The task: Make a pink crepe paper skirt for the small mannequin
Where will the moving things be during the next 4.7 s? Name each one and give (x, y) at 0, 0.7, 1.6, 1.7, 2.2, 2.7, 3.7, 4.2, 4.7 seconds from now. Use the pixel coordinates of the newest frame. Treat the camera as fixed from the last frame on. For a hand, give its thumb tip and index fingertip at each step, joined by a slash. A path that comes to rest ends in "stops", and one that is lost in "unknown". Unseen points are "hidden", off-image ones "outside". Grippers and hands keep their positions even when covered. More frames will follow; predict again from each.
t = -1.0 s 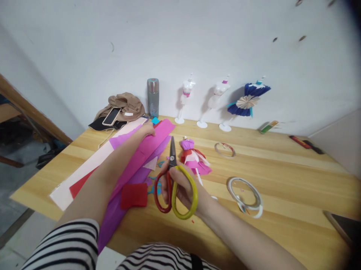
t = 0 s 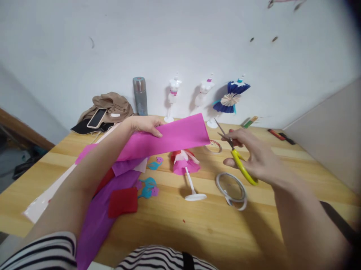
scissors with red and yellow handles: (235, 151) (231, 152) (223, 154) (220, 155) (228, 153) (219, 156) (232, 170) (228, 173) (223, 177)
long pink crepe paper sheet: (151, 141) (152, 153) (155, 156) (154, 158) stops
left hand: (169, 141)/(171, 141) (169, 145)/(180, 143) (170, 152)/(179, 150) (171, 154)/(181, 151) (170, 152)/(180, 148) (172, 158)/(181, 152) (173, 151)/(167, 152) stops
right hand: (220, 158)/(223, 143) (221, 157)/(218, 144) (212, 156)/(210, 147) (209, 155)/(208, 146) (211, 153)/(220, 137) (204, 157)/(206, 140) (226, 175)/(214, 165) (224, 179)/(207, 169) (219, 186)/(205, 176)

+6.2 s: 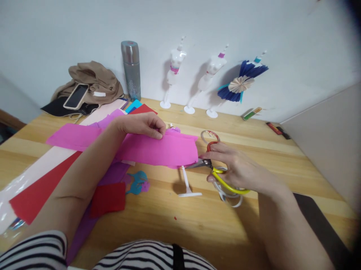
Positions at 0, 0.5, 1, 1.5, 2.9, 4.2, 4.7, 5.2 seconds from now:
scissors with red and yellow handles: (213, 168) (214, 169) (213, 171) (213, 175) (209, 173) (205, 171) stops
right hand: (205, 174)/(198, 161) (207, 176)/(197, 162) (205, 180)/(194, 166) (208, 189)/(194, 172) (201, 184)/(193, 168) (197, 179)/(191, 168) (197, 177)/(193, 166) (194, 178)/(192, 168)

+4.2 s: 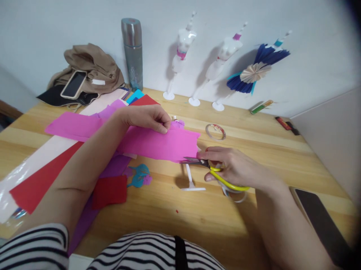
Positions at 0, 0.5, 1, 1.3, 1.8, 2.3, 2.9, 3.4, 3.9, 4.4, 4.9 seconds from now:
scissors with red and yellow handles: (210, 166) (209, 165) (208, 165) (207, 165) (205, 164) (204, 166) (203, 164) (202, 165) (201, 165) (197, 167) (195, 168)
long pink crepe paper sheet: (135, 141) (138, 141) (139, 143) (139, 144) (138, 143) (138, 144) (139, 144) (139, 145) (140, 144) (142, 147) (143, 147)
left hand: (169, 135)/(161, 134) (170, 134)/(163, 135) (170, 136)/(164, 137) (172, 137)/(166, 138) (172, 135)/(166, 137) (175, 137)/(167, 139) (175, 135)/(169, 137) (176, 138)/(171, 140) (176, 136)/(171, 139) (177, 139)/(174, 142) (177, 142)/(173, 144)
right hand: (201, 174)/(195, 163) (201, 172)/(197, 160) (198, 172)/(196, 162) (198, 175)/(197, 164) (197, 173)/(196, 161) (195, 174)/(193, 163) (194, 171)/(192, 160) (192, 173)/(192, 164) (194, 169)/(191, 161) (195, 166)/(186, 163) (192, 166)/(189, 168)

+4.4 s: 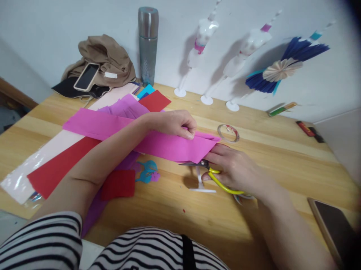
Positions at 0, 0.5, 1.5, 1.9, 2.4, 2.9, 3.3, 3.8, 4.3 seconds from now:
scissors with red and yellow handles: (209, 168) (206, 169) (203, 168) (198, 164) (197, 162) (192, 159) (191, 159) (186, 158) (184, 157)
left hand: (190, 137)/(186, 140) (189, 140)/(186, 142) (194, 140)/(187, 141) (192, 135)/(188, 138) (190, 132)/(186, 135) stops
right hand: (206, 167)/(196, 163) (203, 166)/(199, 168) (200, 165)/(198, 165) (193, 163)/(193, 157) (195, 158)/(194, 157) (186, 158)/(187, 152) (187, 158)/(188, 156) (185, 155)/(182, 150) (183, 155)/(182, 153)

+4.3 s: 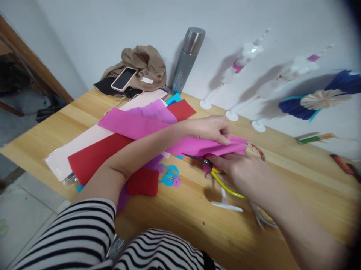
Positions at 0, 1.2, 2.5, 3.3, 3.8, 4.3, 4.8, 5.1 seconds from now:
scissors with red and yellow handles: (212, 168) (200, 166) (190, 162) (183, 161) (183, 160) (180, 158) (178, 160) (180, 162)
long pink crepe paper sheet: (180, 145) (179, 143) (178, 141) (177, 140) (179, 137) stops
left hand: (223, 142)/(220, 145) (224, 140)/(220, 143) (221, 135)/(218, 140) (223, 132)/(223, 135) (223, 126)/(223, 130) (223, 123)/(225, 127) (224, 121)/(225, 125) (224, 119)/(224, 123)
right hand: (211, 165)/(208, 163) (204, 163)/(199, 160) (194, 160)/(190, 156) (191, 157)/(186, 157) (191, 157)/(185, 156) (189, 154)/(183, 156) (186, 155)/(180, 155) (187, 158)/(182, 156)

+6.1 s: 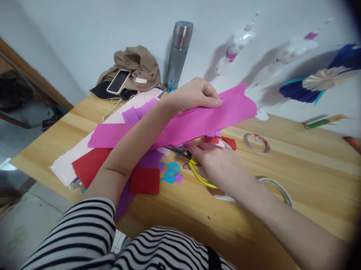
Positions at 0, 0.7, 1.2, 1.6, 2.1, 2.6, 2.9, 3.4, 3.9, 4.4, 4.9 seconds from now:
scissors with red and yellow handles: (191, 159) (184, 160) (185, 156) (180, 157) (177, 157) (179, 174) (217, 189) (197, 219) (184, 197) (190, 196) (198, 195)
long pink crepe paper sheet: (175, 130) (169, 128) (165, 125) (163, 126) (163, 124) (158, 121) (107, 142) (107, 147) stops
short pink crepe paper piece: hidden hidden hidden hidden hidden hidden hidden (222, 99) (216, 113) (224, 125) (232, 151)
left hand: (218, 105)/(217, 110) (216, 96)/(215, 103) (216, 83)/(214, 89) (214, 79)/(213, 82) (214, 77)/(213, 82) (195, 79)/(192, 81) (170, 97)/(164, 92) (237, 72)/(225, 81) (244, 80)/(233, 92) (257, 97)/(241, 104) (260, 132)/(250, 138)
right hand: (195, 157)/(192, 154) (186, 159)/(185, 154) (183, 155)/(188, 151) (172, 155)/(175, 151) (168, 156)/(174, 161) (169, 180)/(174, 172) (194, 183)/(198, 179) (204, 230)/(192, 209) (188, 204)/(180, 177) unknown

